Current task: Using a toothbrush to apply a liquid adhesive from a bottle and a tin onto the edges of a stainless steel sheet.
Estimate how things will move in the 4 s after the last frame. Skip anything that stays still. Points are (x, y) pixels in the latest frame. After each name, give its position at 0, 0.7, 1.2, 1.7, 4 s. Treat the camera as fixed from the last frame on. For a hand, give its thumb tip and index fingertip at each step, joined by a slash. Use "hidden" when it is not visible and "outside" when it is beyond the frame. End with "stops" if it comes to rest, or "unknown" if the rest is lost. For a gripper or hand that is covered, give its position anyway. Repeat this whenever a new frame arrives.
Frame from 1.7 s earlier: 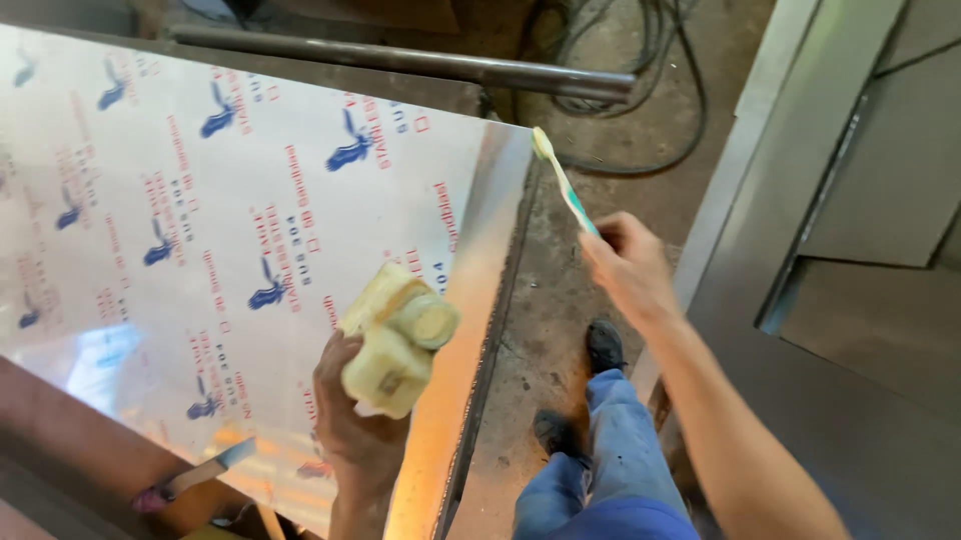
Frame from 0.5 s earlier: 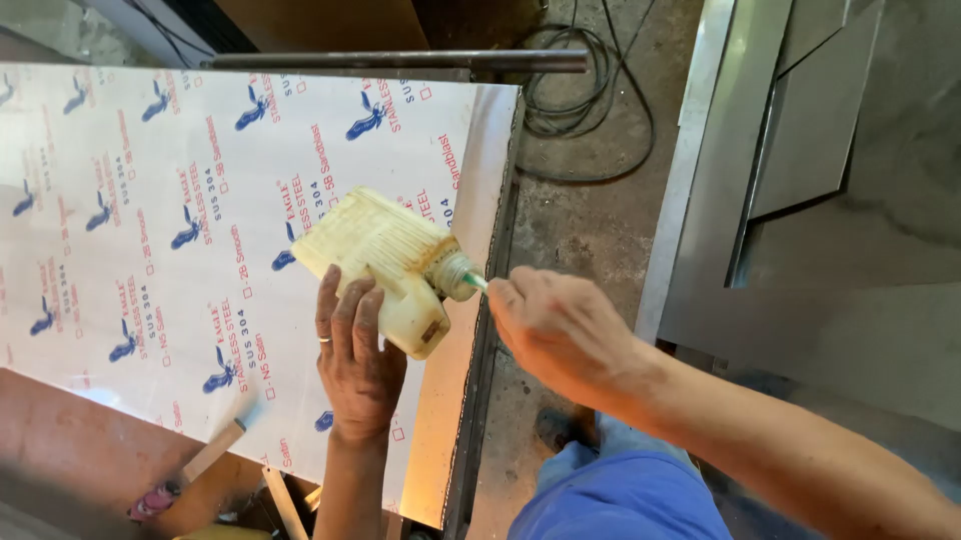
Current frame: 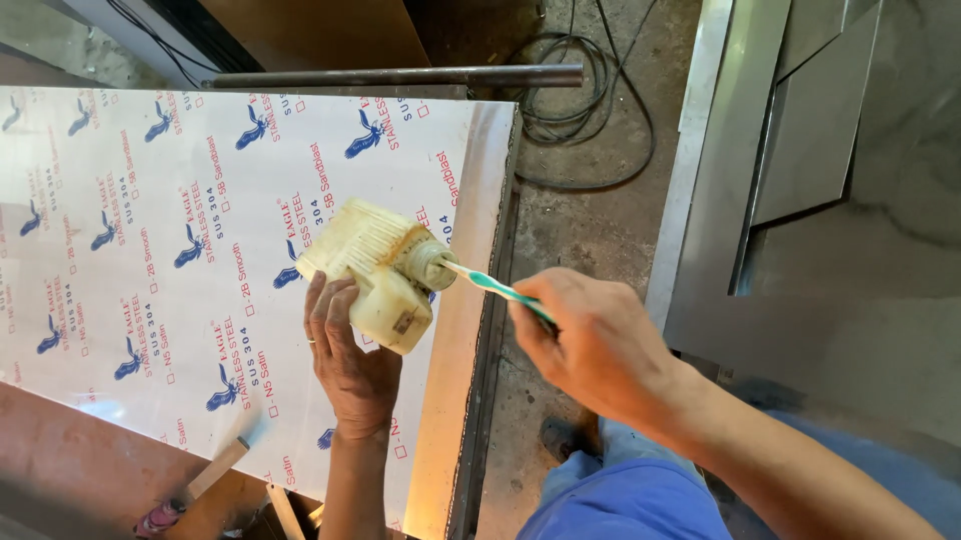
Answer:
green and white toothbrush: (488, 283) (532, 149) (543, 93) (543, 93) (512, 263)
yellowed plastic bottle: (378, 273) (410, 191) (382, 227) (388, 213) hidden
left hand: (401, 308)/(355, 287) (429, 229)/(384, 193) (403, 249)/(353, 230) (411, 237)/(395, 215) unknown
right hand: (515, 310)/(521, 296) (566, 171)/(554, 178) (559, 114)/(551, 121) (554, 117)/(547, 123) (521, 295)/(522, 290)

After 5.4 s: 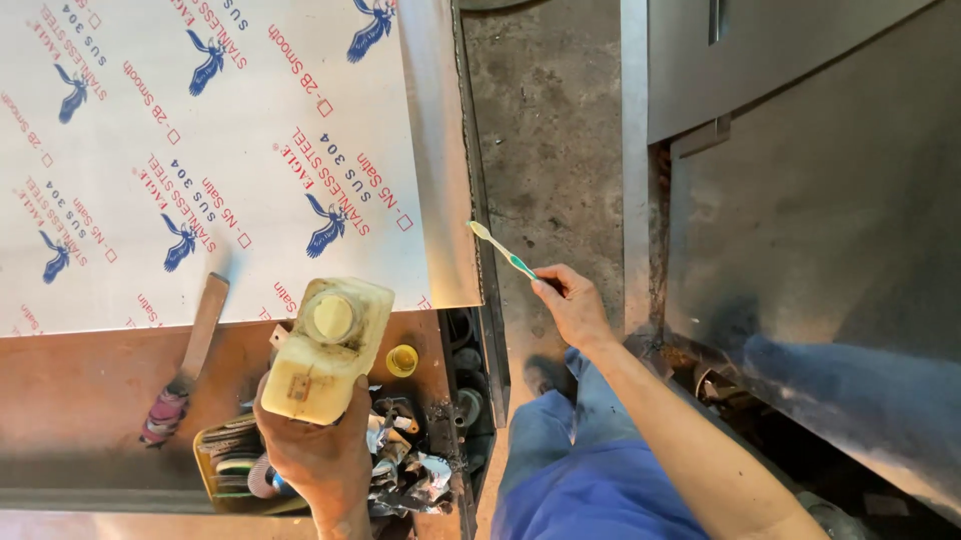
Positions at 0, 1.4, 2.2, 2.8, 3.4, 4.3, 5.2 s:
green and white toothbrush: (510, 256) (483, 423) (467, 421) (468, 416) (469, 426) (482, 432) (506, 403)
yellowed plastic bottle: (326, 349) outside outside outside outside outside outside
left hand: (361, 384)/(287, 367) outside outside outside outside outside outside
right hand: (535, 286)/(533, 279) (480, 452)/(476, 446) (457, 436)/(450, 435) (457, 432)/(451, 431) (461, 445)/(456, 444) (474, 451)/(470, 451) (503, 427)/(500, 425)

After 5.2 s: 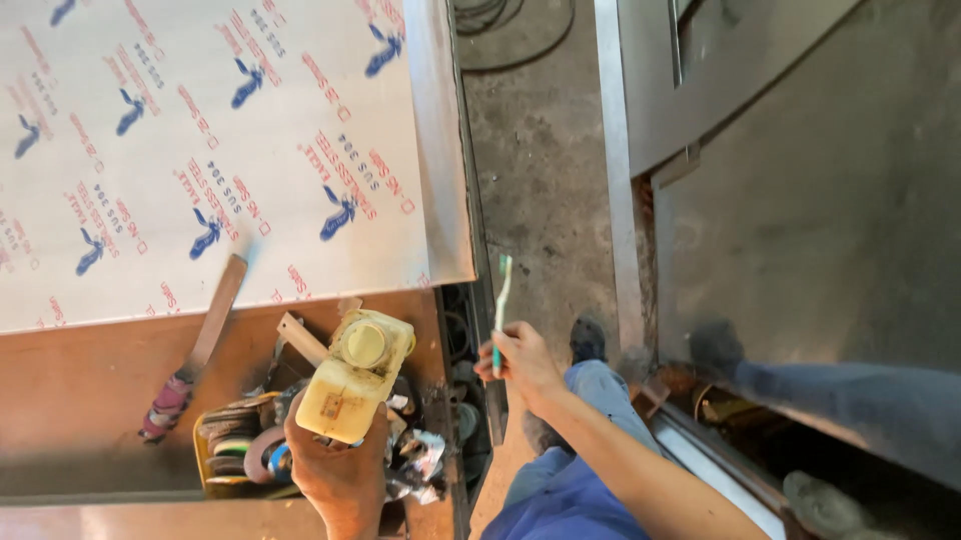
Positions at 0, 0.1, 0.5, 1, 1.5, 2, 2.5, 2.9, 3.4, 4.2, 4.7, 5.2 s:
green and white toothbrush: (500, 312) (527, 290) (575, 62) outside outside outside outside outside outside outside outside outside
yellowed plastic bottle: (356, 375) (361, 351) (379, 211) (337, 4) outside outside outside outside outside outside outside outside
left hand: (378, 403)/(315, 385) (379, 366)/(315, 347) (381, 131)/(317, 102) outside outside outside outside outside outside outside outside outside
right hand: (497, 330)/(495, 336) (523, 309)/(521, 314) (581, 92)/(576, 101) outside outside outside outside outside outside outside outside outside

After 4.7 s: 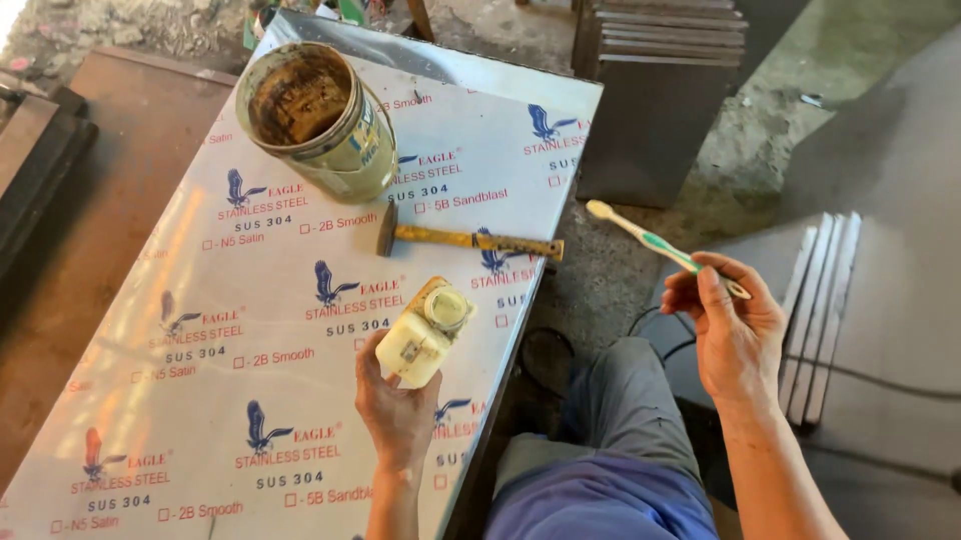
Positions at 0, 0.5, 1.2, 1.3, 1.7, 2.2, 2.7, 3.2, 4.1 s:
green and white toothbrush: (661, 246) outside outside outside outside outside outside (475, 15) outside
yellowed plastic bottle: (425, 332) (449, 239) (488, 233) (492, 238) (476, 224) (499, 194) (456, 210) (427, 226) (427, 226)
stained paint bucket: (318, 120) (318, 120) (318, 120) (318, 120) (318, 120) (318, 120) (318, 120) (318, 120) (289, 151)
left hand: (433, 363)/(387, 334) (502, 129)/(461, 118) (506, 63)/(462, 61) (494, 73)/(450, 73) (469, 52)/(422, 47) outside/(448, 1) (463, 50)/(437, 68) (451, 66)/(414, 103) (338, 9)/(324, 6)
right hand: (704, 275)/(693, 262) outside (469, 17)/(460, 3) (441, 26)/(432, 11) (403, 13)/outside outside outside (472, 9)/(477, 21) outside

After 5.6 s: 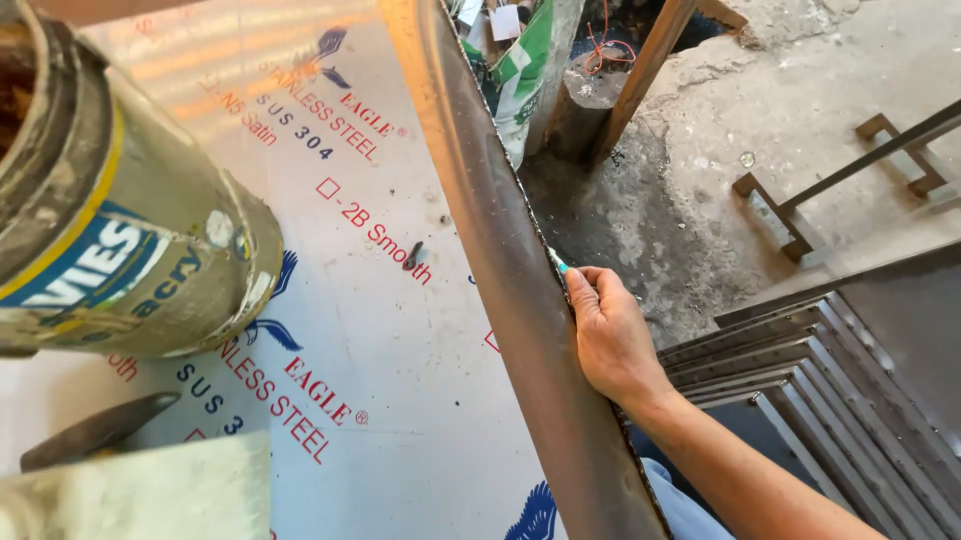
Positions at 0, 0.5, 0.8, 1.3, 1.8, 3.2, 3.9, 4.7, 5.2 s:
green and white toothbrush: (562, 268) (561, 261) (563, 234) outside hidden hidden hidden hidden outside
yellowed plastic bottle: (143, 492) (143, 492) (143, 492) (143, 492) outside outside (318, 245) (354, 364) (294, 493)
right hand: (572, 270)/(567, 280) (570, 260)/(560, 268) (567, 239)/(565, 245) outside unknown

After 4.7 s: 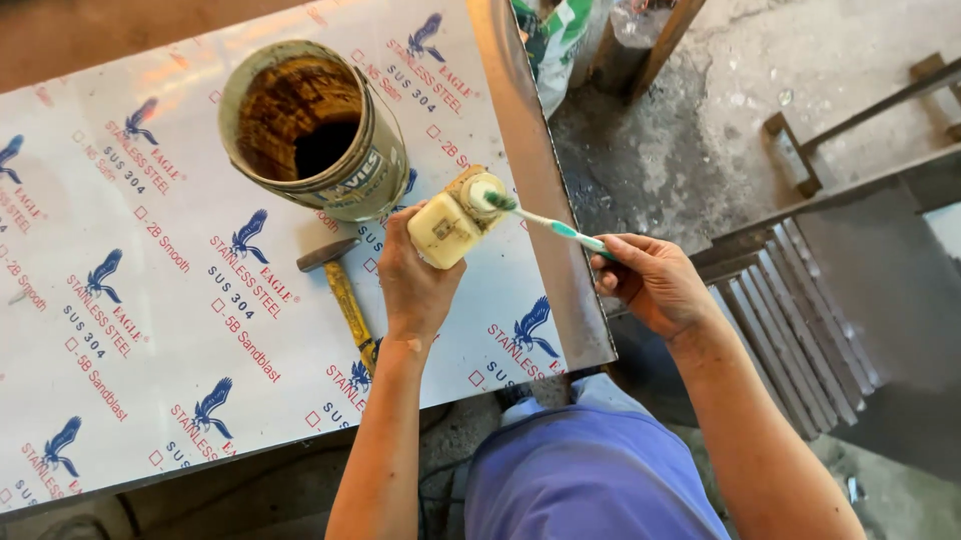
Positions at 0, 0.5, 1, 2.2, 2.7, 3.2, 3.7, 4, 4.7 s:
green and white toothbrush: (556, 226) (663, 304) (700, 362) (692, 370) (661, 326) (631, 251) (628, 169) (656, 243) (650, 253)
yellowed plastic bottle: (458, 218) (427, 277) (420, 300) (420, 302) (423, 306) (415, 309) (405, 312) stops
left hand: (457, 247)/(425, 206) (481, 299)/(439, 278) (537, 331)/(489, 324) (541, 333)/(499, 331) (529, 326)/(485, 322) (505, 303)/(456, 295) (507, 265)/(457, 261) (530, 247)/(486, 237) (543, 245)/(498, 236)
right hand: (618, 239)/(596, 242) (702, 341)/(689, 328) (734, 385)/(720, 376) (720, 389)/(710, 384) (685, 347)/(675, 342) (655, 277)/(648, 272) (649, 190)/(643, 189) (677, 256)/(669, 256) (671, 269)/(664, 269)

